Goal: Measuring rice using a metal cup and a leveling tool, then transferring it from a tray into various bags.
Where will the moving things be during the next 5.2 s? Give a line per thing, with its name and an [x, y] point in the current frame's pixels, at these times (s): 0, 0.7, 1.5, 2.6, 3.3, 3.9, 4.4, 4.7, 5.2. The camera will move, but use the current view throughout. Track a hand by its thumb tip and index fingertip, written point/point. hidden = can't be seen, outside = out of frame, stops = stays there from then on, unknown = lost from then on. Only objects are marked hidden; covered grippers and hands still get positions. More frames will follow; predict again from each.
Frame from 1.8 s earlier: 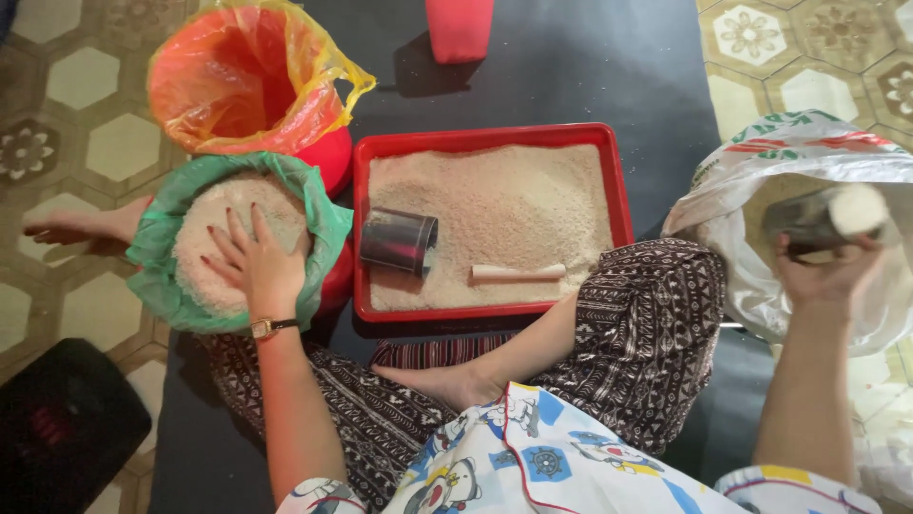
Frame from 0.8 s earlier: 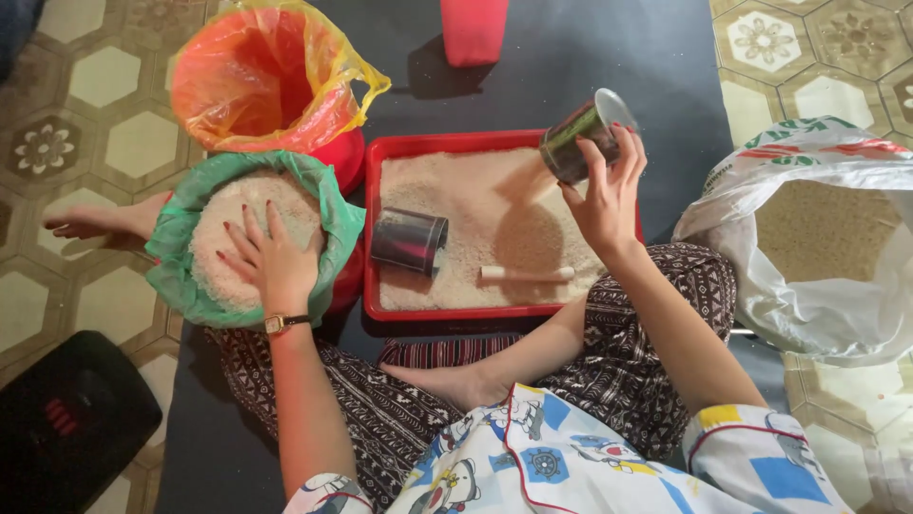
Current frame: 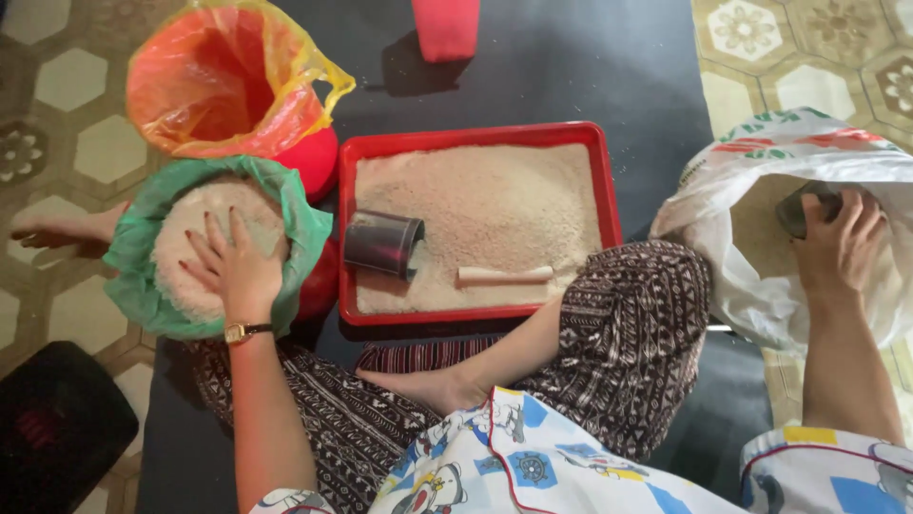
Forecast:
small shiny metal cup: [813, 208] [767, 243] [857, 200] [769, 159] [782, 201] [789, 223] [703, 154] [549, 158] [511, 158]
right hand: [806, 213]/[840, 189] [743, 245]/[776, 229] [898, 227]/[891, 198] [762, 167]/[828, 155] [723, 233]/[766, 253] [832, 225]/[798, 206] [720, 177]/[744, 145] [528, 197]/[557, 143] [504, 198]/[487, 167]

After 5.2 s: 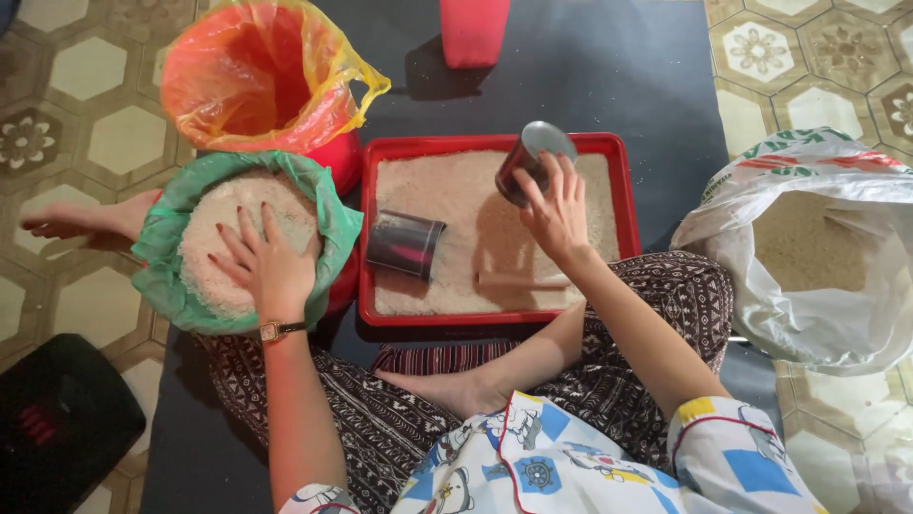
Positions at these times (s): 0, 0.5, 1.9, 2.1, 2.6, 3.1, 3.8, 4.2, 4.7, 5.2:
small shiny metal cup: [535, 163] [541, 183] stops
red bucket lined with orange bag: [267, 84] [267, 84] [267, 84] [267, 84] [267, 84] [267, 84] [272, 78] [277, 61] outside [145, 211]
rice bucket lined with green bag: [248, 243] [248, 243] [248, 243] [248, 243] [248, 243] [248, 243] [248, 243] [268, 231] [251, 144] [272, 70]
left hand: [321, 236]/[264, 207] [321, 234]/[263, 204] [324, 236]/[264, 202] [321, 231]/[263, 200] [270, 212]/[245, 188] [476, 178]/[473, 158] [289, 346]/[200, 361] [288, 318]/[249, 313] [270, 220]/[230, 228] [418, 304]/[387, 268]
right hand: [528, 202]/[515, 170] [596, 174]/[623, 140] [738, 257]/[736, 268] [742, 260]/[735, 266] [703, 197]/[726, 176] [500, 281]/[479, 221] [320, 107]/[360, 73] [340, 83]/[344, 74] outside [324, 191]/[341, 210]

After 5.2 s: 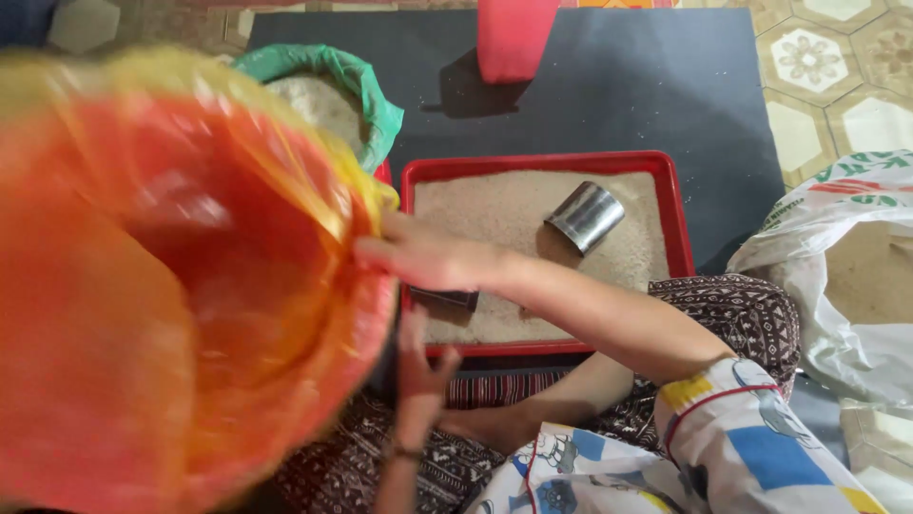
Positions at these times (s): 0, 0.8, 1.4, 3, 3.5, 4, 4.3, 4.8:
small shiny metal cup: [585, 217] [585, 217] [585, 217] [585, 217] [585, 217] [585, 217] [585, 217] [571, 203]
red bucket lined with orange bag: [178, 286] [302, 304] [301, 304] [309, 313] stops
left hand: [455, 349]/[421, 309] [181, 354]/[160, 336] [173, 369]/[165, 371] [529, 305]/[523, 306] [528, 305]/[523, 305] [523, 309]/[519, 307] [515, 306]/[511, 305] [508, 296]/[508, 294]
right hand: [365, 252]/[380, 265] [400, 286]/[393, 271] [443, 285]/[428, 262] unknown

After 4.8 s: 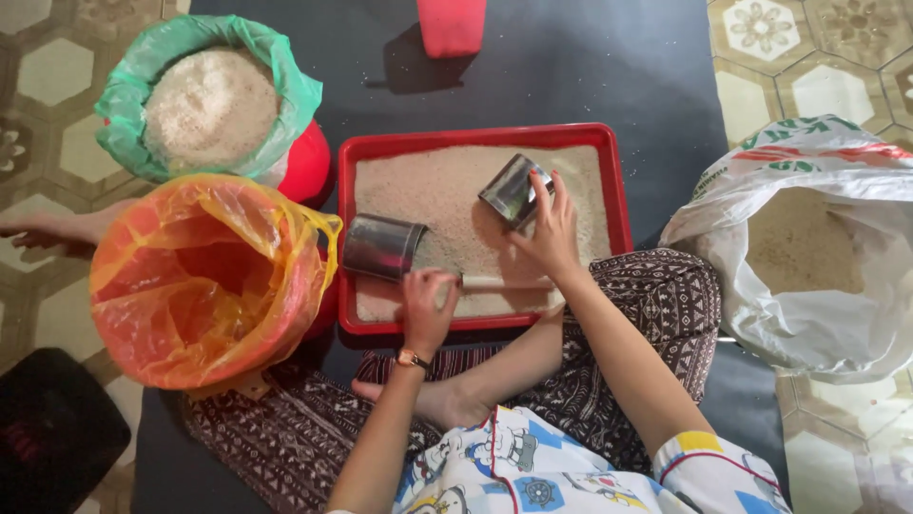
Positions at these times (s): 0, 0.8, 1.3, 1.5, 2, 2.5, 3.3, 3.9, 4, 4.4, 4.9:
small shiny metal cup: [515, 190] [508, 192] [522, 206] [527, 212] [537, 202] [572, 190] [506, 217] stops
large dark metal cup: [384, 247] [387, 246] [429, 190] [445, 189] [437, 206] [412, 218] [403, 221] [425, 192] [426, 186] [474, 170] [422, 191]
left hand: [455, 281]/[454, 279] [420, 273]/[369, 219] [465, 222]/[416, 171] [474, 219]/[435, 171] [469, 237]/[432, 188] [448, 236]/[400, 201] [394, 218]/[361, 222] [433, 199]/[371, 180] [449, 197]/[381, 167] [495, 211]/[465, 155] [453, 201]/[393, 169]
right hand: [504, 235]/[533, 170] [500, 236]/[521, 188] [542, 199]/[546, 199] [552, 202]/[560, 199] [530, 223]/[544, 227] [569, 195]/[572, 214] [501, 244]/[509, 241] [493, 249]/[507, 228] [499, 266]/[512, 251] [517, 291]/[517, 286] [521, 282]/[520, 278]

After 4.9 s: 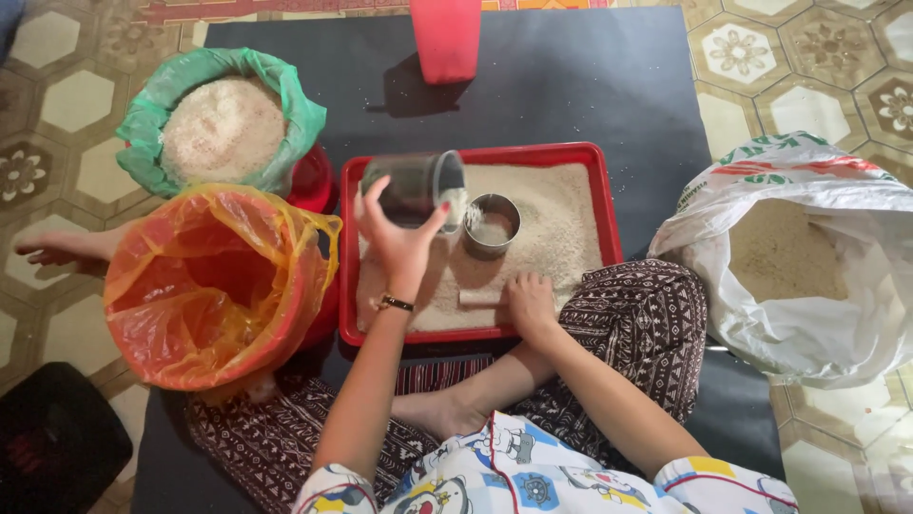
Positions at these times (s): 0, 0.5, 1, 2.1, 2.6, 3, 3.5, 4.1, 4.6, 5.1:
small shiny metal cup: [489, 226] [489, 226] [489, 226] [499, 224] [429, 220] [236, 253] [228, 269] [226, 273] [241, 262] [467, 229]
large dark metal cup: [417, 193] [396, 251] [395, 251] [374, 263] stops
white leveling stick: [499, 297] [493, 294] [489, 284] [501, 304] [480, 314] [481, 315] [480, 315] [481, 314] [480, 315] [488, 311]
left hand: [449, 209]/[391, 179] [428, 265]/[376, 248] [431, 267]/[377, 251] [531, 252]/[498, 188] [465, 240]/[400, 193] [192, 240]/[186, 241] [166, 282]/[193, 265] [165, 291]/[185, 280] [242, 247]/[167, 271] [497, 249]/[437, 203]
right hand: [516, 289]/[515, 285] [508, 286]/[505, 272] [510, 300]/[504, 272] [506, 323]/[503, 300] [497, 319]/[493, 301] [493, 317]/[495, 303] [495, 318]/[495, 303] [491, 316]/[496, 303] [488, 311]/[492, 300] [506, 255]/[519, 222]

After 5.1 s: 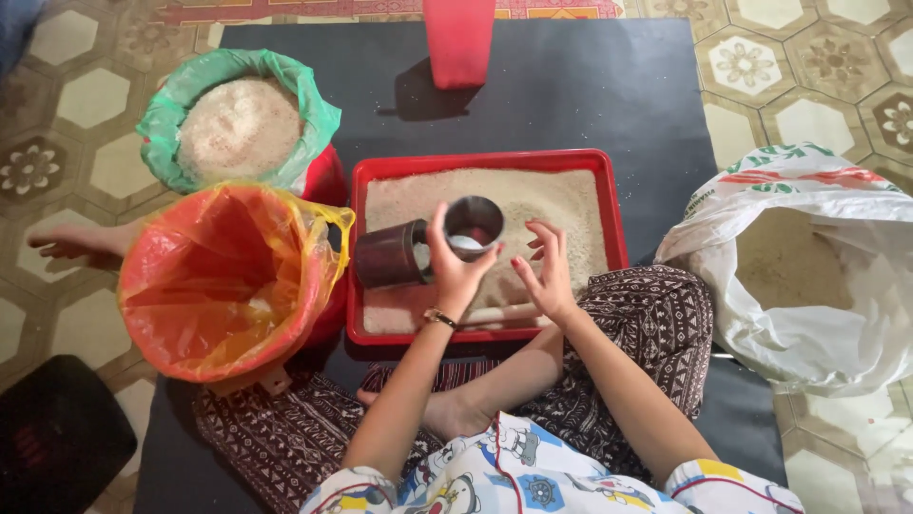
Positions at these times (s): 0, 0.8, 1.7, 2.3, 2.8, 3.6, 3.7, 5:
small shiny metal cup: [472, 228] [496, 237] [520, 223] [501, 225] [490, 221] [498, 225] stops
large dark metal cup: [391, 254] [397, 247] [441, 227] [398, 243] [404, 238] [465, 186] [468, 187] [405, 255]
white leveling stick: [499, 313] [499, 313] [499, 313] [499, 313] [499, 313] [484, 312] [483, 313] [510, 204]
left hand: [501, 250]/[442, 203] [424, 262]/[371, 238] [474, 246]/[420, 209] [395, 242]/[376, 247] [403, 237]/[373, 252] [490, 227]/[450, 187] [491, 228]/[456, 188] [442, 277]/[392, 246]
right hand: [510, 256]/[524, 223] [501, 260]/[507, 261] [541, 226]/[536, 239] [502, 256]/[499, 247] [487, 282]/[475, 244] [499, 318]/[494, 300] [500, 318]/[494, 300] [524, 226]/[534, 210]

